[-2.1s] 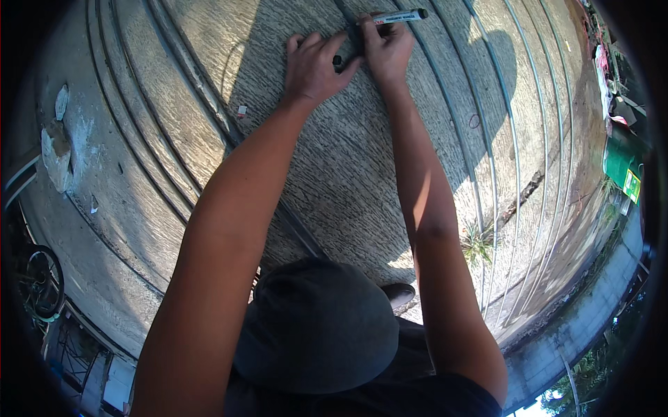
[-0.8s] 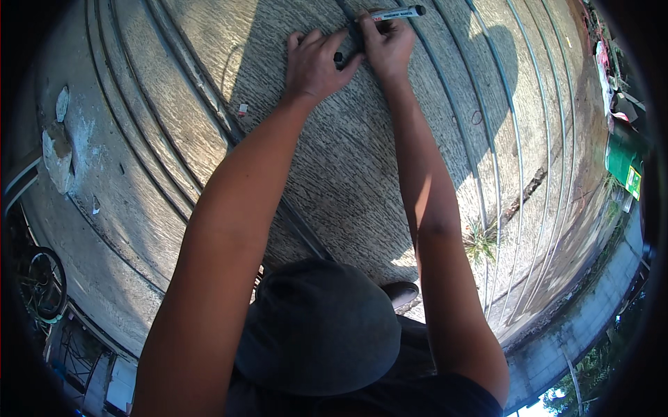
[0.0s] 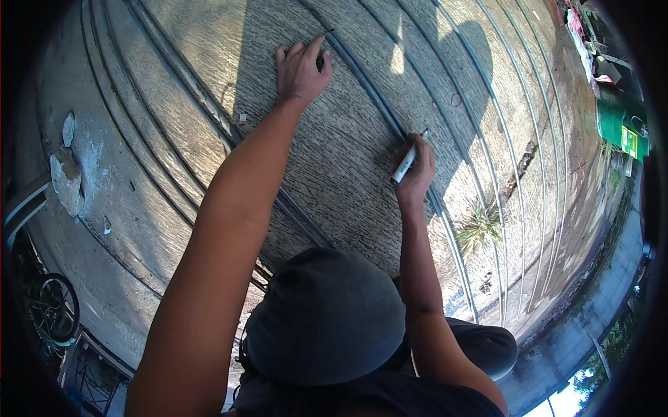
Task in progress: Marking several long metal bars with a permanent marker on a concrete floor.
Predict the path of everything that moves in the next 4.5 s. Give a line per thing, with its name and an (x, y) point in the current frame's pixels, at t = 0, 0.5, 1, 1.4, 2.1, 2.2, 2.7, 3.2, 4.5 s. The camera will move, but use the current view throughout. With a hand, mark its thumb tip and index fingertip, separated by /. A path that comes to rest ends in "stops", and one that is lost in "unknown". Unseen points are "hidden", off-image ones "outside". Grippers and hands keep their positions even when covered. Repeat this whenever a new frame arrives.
white permanent marker: (408, 160) (394, 157) (320, 78) (371, 115) (350, 114) (348, 114) (353, 138) (326, 52) (352, 68)
black marker cap: (320, 60) (299, 70) (264, 80) (257, 80) (259, 80) (260, 79) (261, 79) (264, 84) (258, 83)
shorter metal bar: (402, 138) (399, 148) (327, 69) (346, 110) (333, 88) (329, 87) (276, 48) outside (295, 5)
left hand: (329, 54)/(322, 39) (302, 59)/(304, 42) (260, 74)/(253, 55) stops
right hand: (403, 148)/(411, 132) (400, 163)/(405, 145) (330, 78)/(326, 60) (357, 100)/(358, 83) (350, 114)/(347, 99) (348, 115)/(344, 99) (339, 121)/(350, 118) (322, 38)/(334, 34) (347, 66)/(356, 56)

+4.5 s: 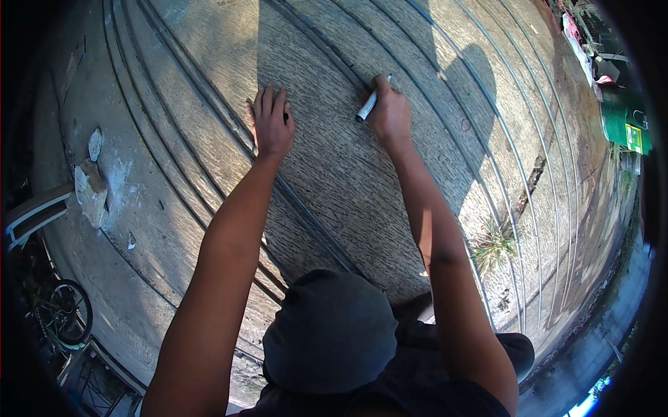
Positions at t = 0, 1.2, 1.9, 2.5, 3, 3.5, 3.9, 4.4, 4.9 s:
white permanent marker: (372, 101) (367, 80) (364, 78) (357, 75) (343, 74) (351, 72) (365, 79) (362, 75) (360, 76)
shorter metal bar: (318, 42) (318, 40) (322, 41) (317, 39) (318, 38) (322, 41) (329, 48) stops
right hand: (367, 99)/(375, 90) (351, 75)/(365, 66) (349, 73)/(362, 67) (346, 75)/(353, 56) (346, 73)/(341, 58) (355, 75)/(347, 60) (359, 81)/(367, 66) stops

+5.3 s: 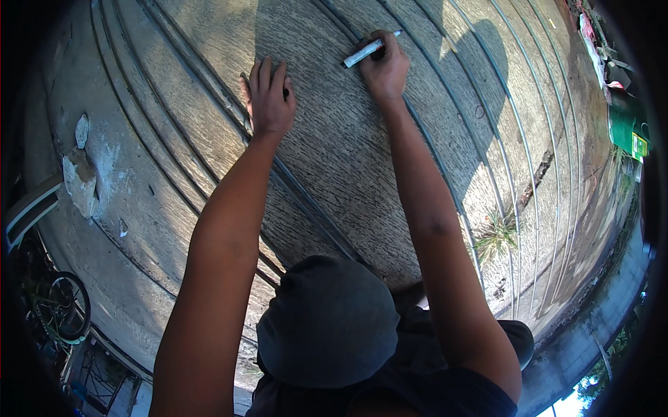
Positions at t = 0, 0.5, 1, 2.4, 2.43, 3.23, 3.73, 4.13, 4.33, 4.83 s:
white permanent marker: (369, 49) (441, 86) (526, 225) hidden hidden hidden hidden hidden hidden hidden
black marker cap: (286, 93) (280, 93) (374, 138) hidden hidden hidden hidden hidden hidden hidden
shorter metal bar: (336, 21) outside outside outside outside outside outside outside outside outside
left hand: (286, 80)/(282, 61) (280, 80)/(279, 62) (389, 127)/(390, 88) unknown
right hand: (366, 51)/(372, 39) (435, 80)/(443, 61) (524, 219)/(530, 174) unknown

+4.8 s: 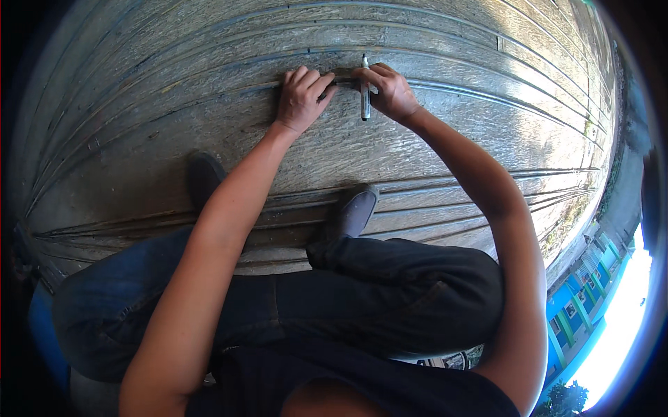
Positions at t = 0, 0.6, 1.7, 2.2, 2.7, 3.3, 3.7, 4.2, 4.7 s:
white permanent marker: (365, 90) (381, 64) (368, 73) stops
shorter metal bar: (480, 96) (453, 91) stops
right hand: (361, 87)/(354, 74) (350, 68)/(348, 66) (341, 79)/(345, 73) stops

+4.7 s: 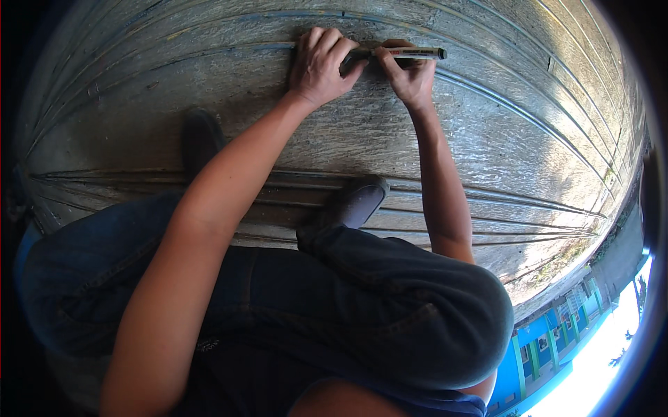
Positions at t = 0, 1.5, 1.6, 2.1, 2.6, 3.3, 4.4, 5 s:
white permanent marker: (408, 53) (406, 55) (408, 56) (434, 97) (420, 84) (267, 78) (284, 67) (441, 101)
black marker cap: (344, 66) hidden hidden (346, 67) (286, 45) (173, 2) (240, 18) (259, 75)
shorter metal bar: (501, 101) (501, 101) (501, 101) (508, 108) (505, 109) (402, 90) (349, 72) (308, 68)
right hand: (378, 50)/(382, 48) (376, 53)/(380, 48) (376, 52)/(380, 48) (425, 80)/(427, 67) (416, 86)/(417, 66) (277, 66)/(268, 55) (295, 63)/(288, 42) (447, 98)/(446, 83)

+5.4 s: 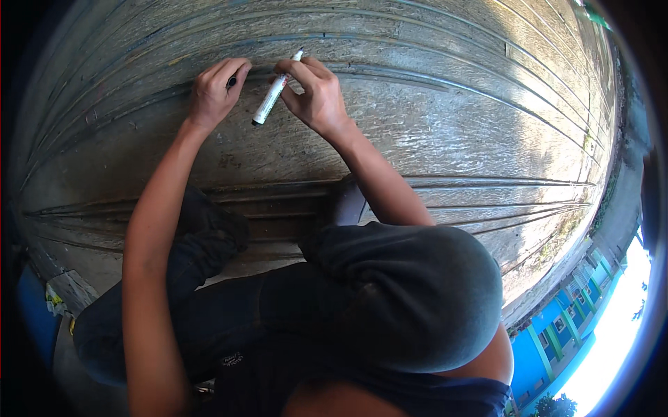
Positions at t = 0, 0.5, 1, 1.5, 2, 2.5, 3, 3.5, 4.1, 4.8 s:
white permanent marker: (277, 90) (450, 101) (392, 84) (355, 85) (353, 85) stops
black marker cap: (232, 81) (248, 94) (184, 100) (269, 92) (285, 87) (282, 88) (280, 88) (279, 87) (277, 85) (276, 82)
shorter metal bar: (261, 75) (281, 80) (236, 75) (211, 82) (217, 80) (219, 78) (218, 78) (217, 77) (216, 77) (212, 81)
left hand: (249, 68)/(247, 63) (260, 87)/(257, 76) (203, 91)/(190, 79) (286, 85)/(281, 67) (299, 77)/(301, 62) stops
right hand: (293, 81)/(289, 65) (442, 97)/(452, 89) (384, 77)/(400, 69) (346, 78)/(363, 67) (346, 77)/(359, 69) stops

